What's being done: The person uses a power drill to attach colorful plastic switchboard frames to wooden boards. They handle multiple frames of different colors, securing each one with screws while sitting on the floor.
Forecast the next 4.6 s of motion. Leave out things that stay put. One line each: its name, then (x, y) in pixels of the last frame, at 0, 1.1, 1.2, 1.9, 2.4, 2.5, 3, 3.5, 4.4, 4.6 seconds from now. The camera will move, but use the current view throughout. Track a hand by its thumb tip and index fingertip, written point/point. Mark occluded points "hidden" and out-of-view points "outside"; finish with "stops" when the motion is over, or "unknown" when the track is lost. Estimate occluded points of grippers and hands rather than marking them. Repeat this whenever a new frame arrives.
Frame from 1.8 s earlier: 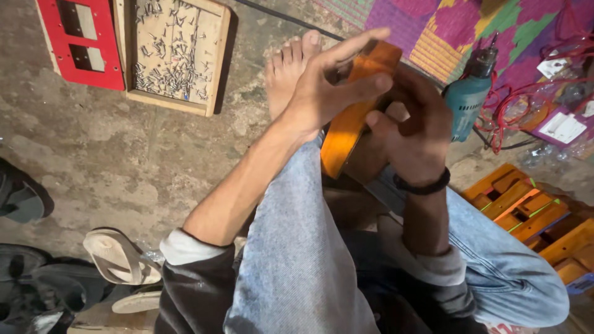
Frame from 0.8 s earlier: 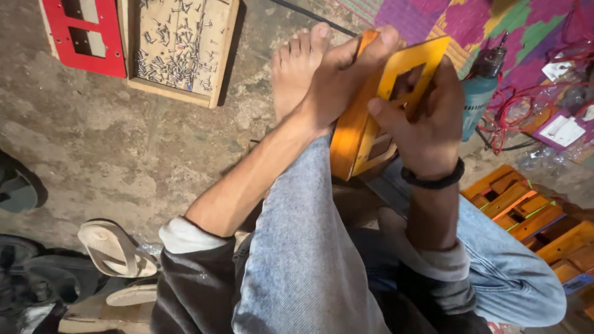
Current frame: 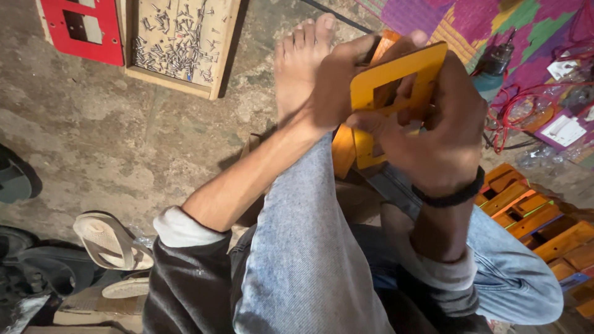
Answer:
orange wooden box: (362, 111) (374, 94) (369, 68) (382, 65) (382, 65) (382, 65) (382, 65) (382, 65) (361, 76) (361, 76)
yellow switchboard frame: (394, 102) (460, 101) (469, 90) (461, 77) (423, 30) (438, 29) (331, 20) (395, 87) (374, 74) (373, 76)
left hand: (392, 61)/(397, 55) (363, 57)/(347, 15) (346, 15)/(352, 7) (394, 116)/(399, 85) (357, 92)/(365, 68) (355, 95)/(363, 68) (300, 88)/(304, 70) (321, 53)/(331, 28) (361, 36)/(386, 11) unknown
right hand: (354, 122)/(407, 87) (458, 99)/(459, 56) (466, 78)/(474, 44) (458, 55)/(477, 47) (391, 94)/(428, 75) (374, 96)/(389, 79) (289, 92)/(301, 28) (354, 93)/(423, 67) (333, 104)/(395, 65) (345, 123)/(402, 72)

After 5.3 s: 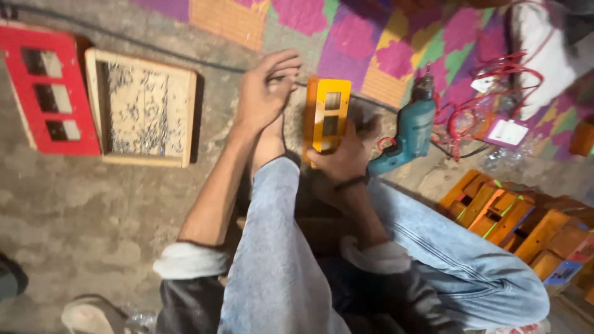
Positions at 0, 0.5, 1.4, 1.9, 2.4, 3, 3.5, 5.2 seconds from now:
orange wooden box: (320, 119) outside outside outside hidden hidden hidden hidden
yellow switchboard frame: (331, 116) outside outside outside hidden hidden hidden hidden
teal power drill: (414, 128) (414, 128) (414, 128) (414, 128) (414, 128) (406, 131) (461, 106) (459, 73)
wooden box with red frame: hidden hidden (582, 257) (568, 240) (422, 120) (353, 52) (345, 63) (340, 68)
wooden box with blue frame: hidden hidden (544, 272) (541, 260) (395, 168) (361, 104) (345, 109) (345, 109)
right hand: (309, 149)/(335, 115) outside (517, 275)/(573, 261) (532, 270)/(575, 252) (390, 172)/(413, 126) (380, 150)/(424, 145) (450, 136)/(498, 109) (464, 95)/(484, 77)

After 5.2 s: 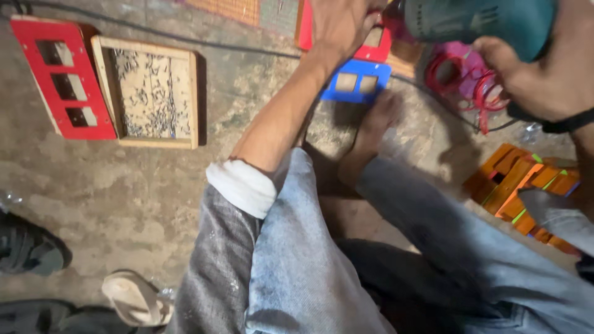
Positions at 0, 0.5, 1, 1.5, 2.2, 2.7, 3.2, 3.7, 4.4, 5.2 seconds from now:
teal power drill: (483, 19) (459, 65) (457, 65) (453, 67) (454, 69) (458, 67) (457, 75) (451, 76) (444, 76) (442, 82)
wooden box with red frame: (345, 32) (349, 24) (345, 24) (344, 22) (345, 25) (344, 24) (348, 28) (350, 30) (353, 31) (381, 38)
left hand: (381, 18)/(379, 3) outside outside (368, 39)/(379, 33) (362, 47)/(377, 37) (362, 47)/(370, 39) (362, 49)/(372, 40) (364, 46)/(373, 38) (368, 39)/(374, 35) (372, 48)/(372, 46)
right hand: (488, 44)/(514, 18) (468, 104)/(494, 52) (465, 103)/(493, 52) (461, 105)/(486, 51) (460, 103)/(486, 59) (464, 105)/(495, 57) (464, 110)/(489, 69) (456, 113)/(484, 72) (452, 113)/(484, 61) (448, 119)/(486, 72)

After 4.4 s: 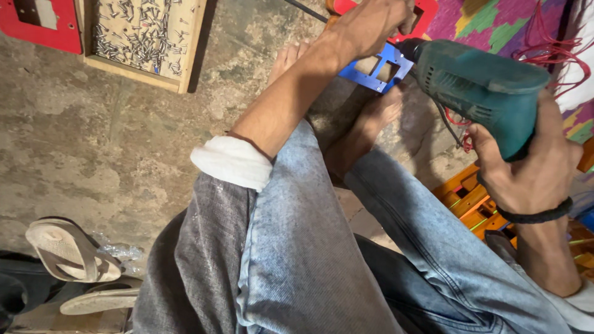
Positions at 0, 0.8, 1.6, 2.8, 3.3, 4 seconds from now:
teal power drill: (480, 86) (473, 93) (501, 95) (488, 109) (496, 110) (494, 116)
wooden box with red frame: (387, 11) (415, 28) (384, 7) (410, 41) stops
left hand: (394, 25)/(402, 23) (397, 37)/(397, 34) (401, 30)/(405, 20) (393, 37)/(390, 32) (399, 56)/(394, 52) (393, 57)/(400, 42)
right hand: (476, 127)/(527, 82) (466, 131)/(522, 94) (494, 135)/(534, 103) (481, 143)/(535, 106) (486, 141)/(532, 122) (482, 144)/(514, 125)

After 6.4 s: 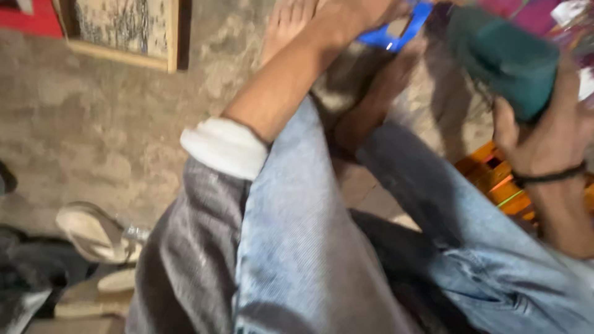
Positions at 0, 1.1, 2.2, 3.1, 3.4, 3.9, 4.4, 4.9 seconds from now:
teal power drill: (503, 58) (483, 91) (537, 112) (389, 104) (392, 101) (377, 90) (456, 41) (452, 20)
wooden box with blue frame: (390, 26) (371, 0) outside outside outside outside outside outside
left hand: (410, 10)/(404, 5) (396, 39)/(408, 26) (404, 48)/(404, 36) (323, 29)/(323, 9) (324, 29)/(329, 6) (322, 28)/(328, 7) (327, 5)/outside outside
right hand: (505, 107)/(560, 67) (487, 127)/(528, 92) (514, 160)/(543, 133) (376, 144)/(424, 122) (377, 148)/(412, 133) (360, 136)/(415, 108) (432, 86)/(485, 56) (427, 75)/(494, 34)

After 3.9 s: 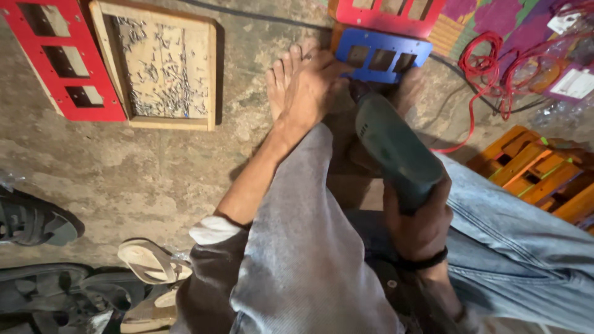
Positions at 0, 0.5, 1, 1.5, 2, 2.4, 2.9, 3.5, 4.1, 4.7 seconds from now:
teal power drill: (397, 144) (459, 114) (454, 97) (450, 99) (448, 98) (443, 105) (468, 78) (448, 76) (435, 68) outside
wooden box with red frame: (388, 9) (388, 9) (388, 9) (388, 9) (388, 9) (388, 9) (388, 9) outside outside outside
wooden box with blue frame: (381, 58) (390, 44) (398, 22) (395, 27) (392, 28) (393, 39) (356, 34) stops
left hand: (342, 84)/(345, 69) (346, 72)/(344, 61) (364, 44)/(364, 24) (361, 42)/(365, 27) (365, 41)/(364, 27) (367, 48)/(365, 27) (363, 34)/(350, 28) (328, 12)/outside (353, 23)/outside (363, 1)/outside
right hand: (387, 181)/(430, 158) (443, 149)/(483, 124) (438, 140)/(488, 109) (435, 142)/(491, 113) (434, 141)/(487, 112) (426, 146)/(489, 114) (451, 127)/(491, 100) (434, 122)/(479, 96) (429, 119)/(480, 82) (480, 51)/(531, 19)

